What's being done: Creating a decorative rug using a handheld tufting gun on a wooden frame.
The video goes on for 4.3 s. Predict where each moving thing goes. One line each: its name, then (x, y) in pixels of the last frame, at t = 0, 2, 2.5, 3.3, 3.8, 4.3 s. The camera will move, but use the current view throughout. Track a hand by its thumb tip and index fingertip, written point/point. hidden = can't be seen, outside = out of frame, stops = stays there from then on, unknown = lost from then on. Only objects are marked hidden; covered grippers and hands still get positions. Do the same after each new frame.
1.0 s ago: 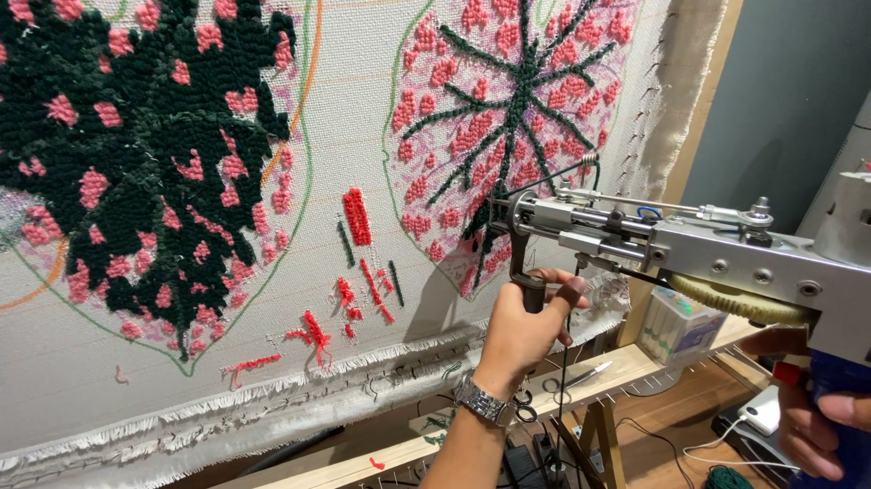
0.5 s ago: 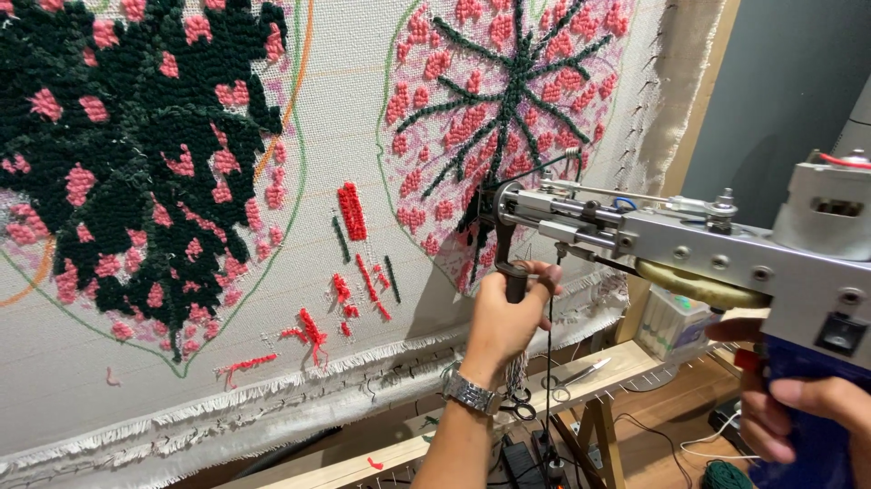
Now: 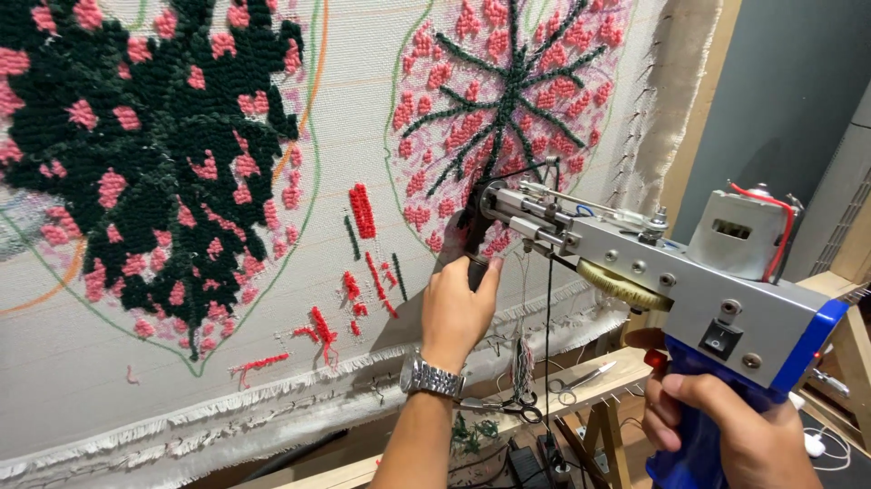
silver and blue tufting gun: (653, 274) hidden hidden (758, 236) (754, 236) (738, 237)
left hand: (498, 260)/(483, 277) (481, 196)/(466, 182) (477, 193)/(462, 185) (487, 190)/(477, 174) (473, 191)/(465, 190) (467, 199)/(460, 199)

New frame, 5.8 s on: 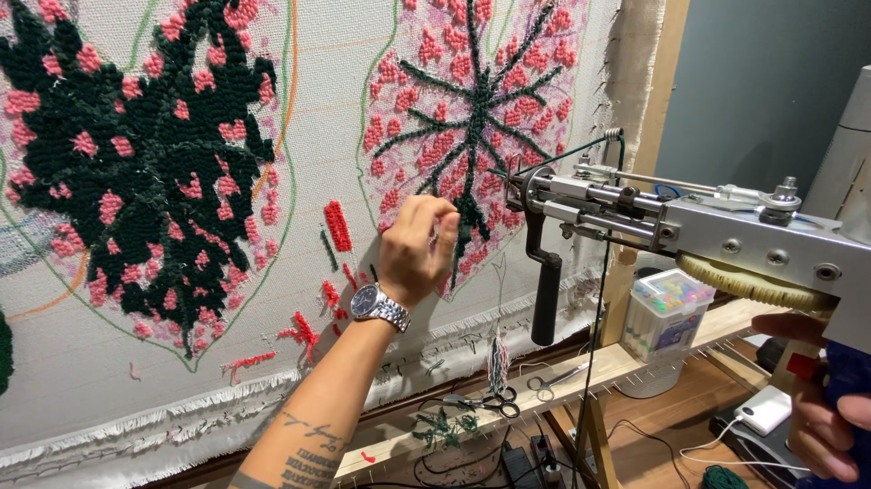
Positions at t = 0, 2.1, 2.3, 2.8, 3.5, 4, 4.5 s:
silver and blue tufting gun: (732, 242) (708, 278) (696, 274) (713, 259) (681, 265) (659, 264) (633, 279)
left hand: (454, 216)/(450, 217) (569, 323)/(563, 311) (565, 318)/(559, 305) (558, 300)/(556, 292) (543, 301)/(532, 299) (518, 284)/(521, 294) (505, 275)/(511, 285)
right hand: (825, 383)/(834, 430) (837, 380)/(778, 381) (783, 362)/(726, 367) (783, 366)/(763, 388) (770, 380)/(726, 345) (718, 381)/(701, 351) (680, 389)/(672, 356)

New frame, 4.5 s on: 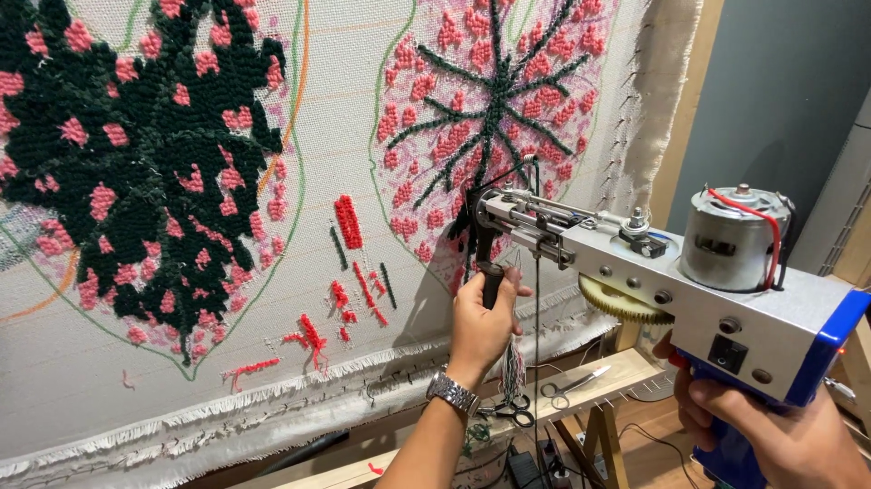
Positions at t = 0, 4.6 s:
silver and blue tufting gun: (651, 278) (733, 263)
left hand: (515, 273)/(519, 283) (565, 291)/(569, 264)
right hand: (697, 395)/(688, 360) (833, 368)/(827, 419)

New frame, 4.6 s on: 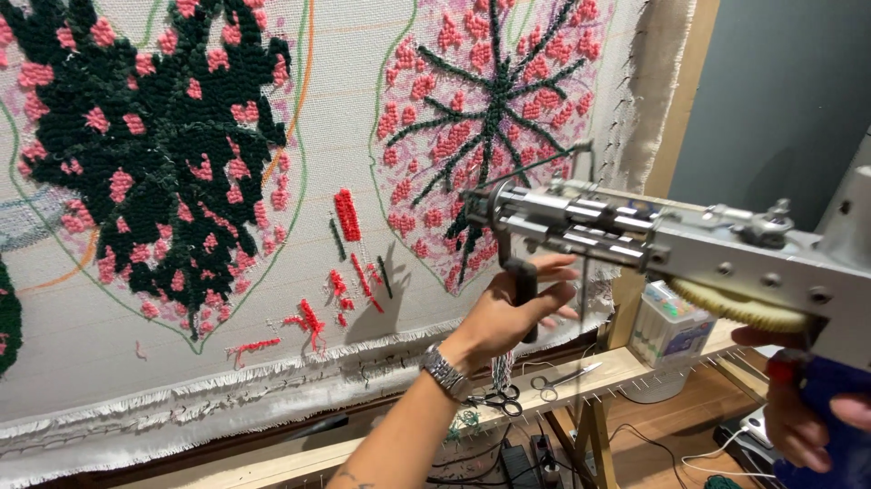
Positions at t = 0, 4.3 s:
silver and blue tufting gun: (728, 268) (728, 300)
left hand: (558, 287)/(566, 263) (594, 344)/(594, 341)
right hand: (828, 377)/(821, 427) (862, 394)/(790, 365)

